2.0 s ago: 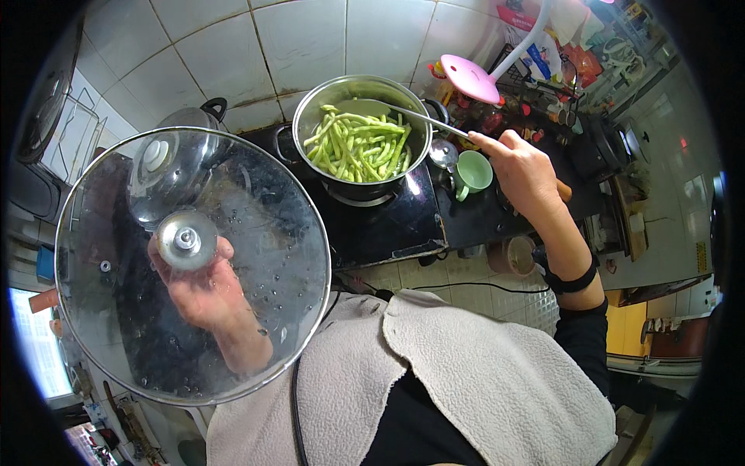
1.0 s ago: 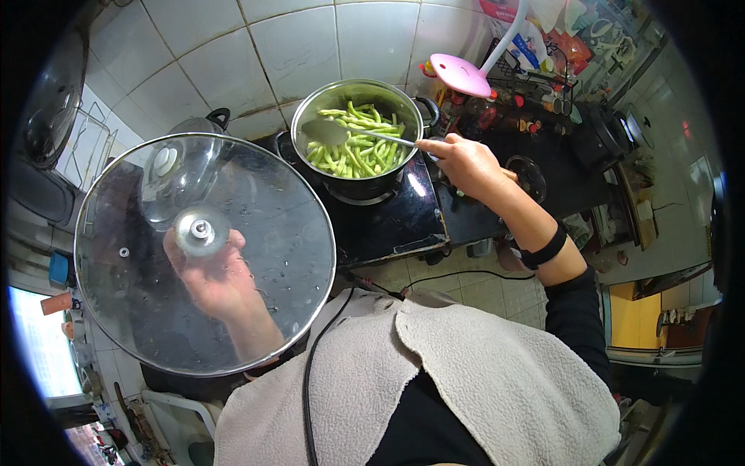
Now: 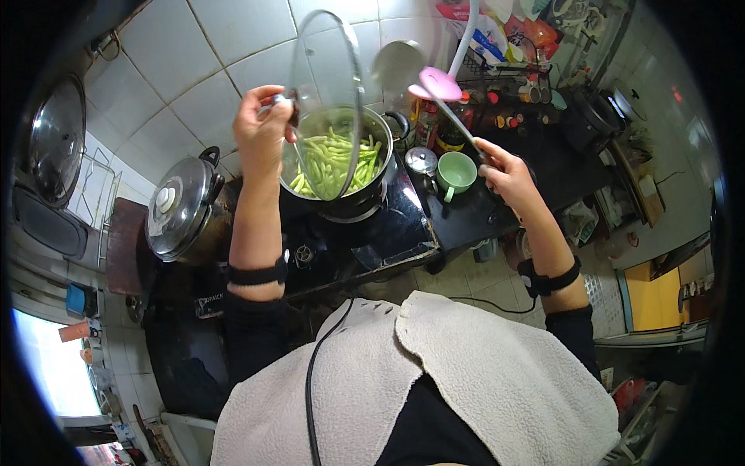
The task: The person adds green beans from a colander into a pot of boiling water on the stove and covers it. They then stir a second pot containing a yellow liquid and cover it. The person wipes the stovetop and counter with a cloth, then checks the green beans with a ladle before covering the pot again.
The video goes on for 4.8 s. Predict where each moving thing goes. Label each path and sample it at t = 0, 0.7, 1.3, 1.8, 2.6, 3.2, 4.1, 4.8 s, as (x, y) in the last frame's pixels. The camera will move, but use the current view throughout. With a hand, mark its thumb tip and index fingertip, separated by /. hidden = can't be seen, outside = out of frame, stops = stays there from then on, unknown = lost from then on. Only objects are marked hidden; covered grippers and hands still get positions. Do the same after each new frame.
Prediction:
glass pot lid with metal knob: (322, 107) (332, 147) stops
metal ladle with wooden handle: (459, 126) (446, 162) (383, 168) (316, 184) (328, 195) (334, 182) (337, 190) (346, 189)
left hand: (285, 105)/(282, 91) (332, 129)/(327, 119) (344, 209)/(342, 194) (377, 271)/(376, 269) (360, 284)/(362, 266) (377, 273)/(378, 264) (385, 283)/(388, 268) (390, 282)/(391, 265)
right hand: (483, 171)/(475, 142) (466, 209)/(461, 182) (403, 208)/(395, 176) (332, 225)/(326, 190) (334, 242)/(334, 213) (349, 244)/(341, 223) (359, 249)/(347, 233) (365, 244)/(351, 227)

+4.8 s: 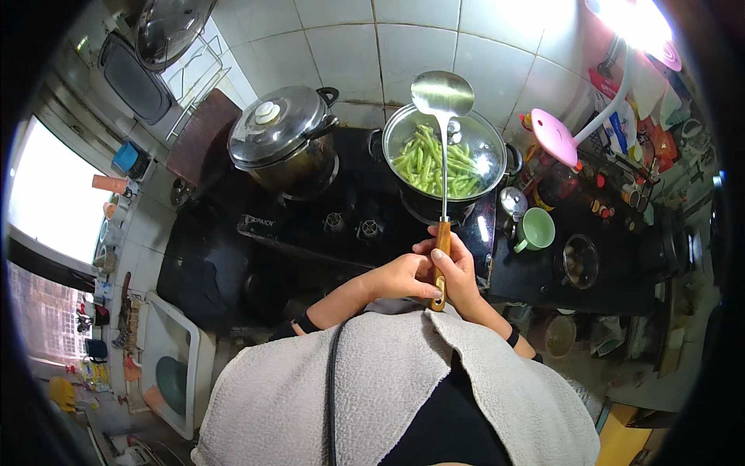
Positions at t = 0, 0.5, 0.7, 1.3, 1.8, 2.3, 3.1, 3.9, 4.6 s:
metal ladle with wooden handle: (445, 193) (445, 197) (448, 199) (459, 212) (447, 202) (451, 208) (511, 202) (500, 169) (509, 164)
left hand: (437, 297)/(445, 282) (441, 303)/(448, 289) (444, 305)/(450, 291) (449, 315)/(457, 299) (432, 309)/(436, 296) (420, 313)/(428, 299) (397, 269)/(403, 263) (400, 278)/(403, 271) (400, 277)/(402, 278)
right hand: (435, 251)/(430, 230) (437, 259)/(433, 235) (441, 263)/(437, 236) (453, 263)/(446, 237) (440, 255)/(435, 229) (433, 256)/(437, 227) (502, 239)/(510, 213) (506, 191)/(501, 178) (510, 203)/(508, 179)

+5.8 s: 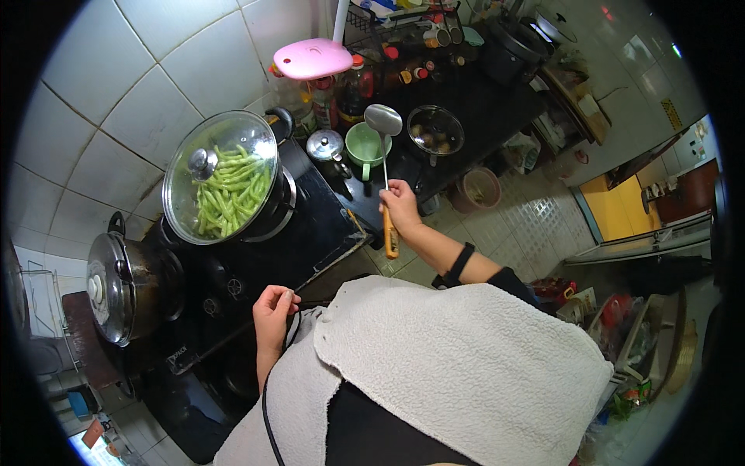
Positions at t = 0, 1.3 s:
metal ladle with wooden handle: (385, 178) (352, 176)
right hand: (380, 192)/(384, 184) (421, 152)/(422, 143)

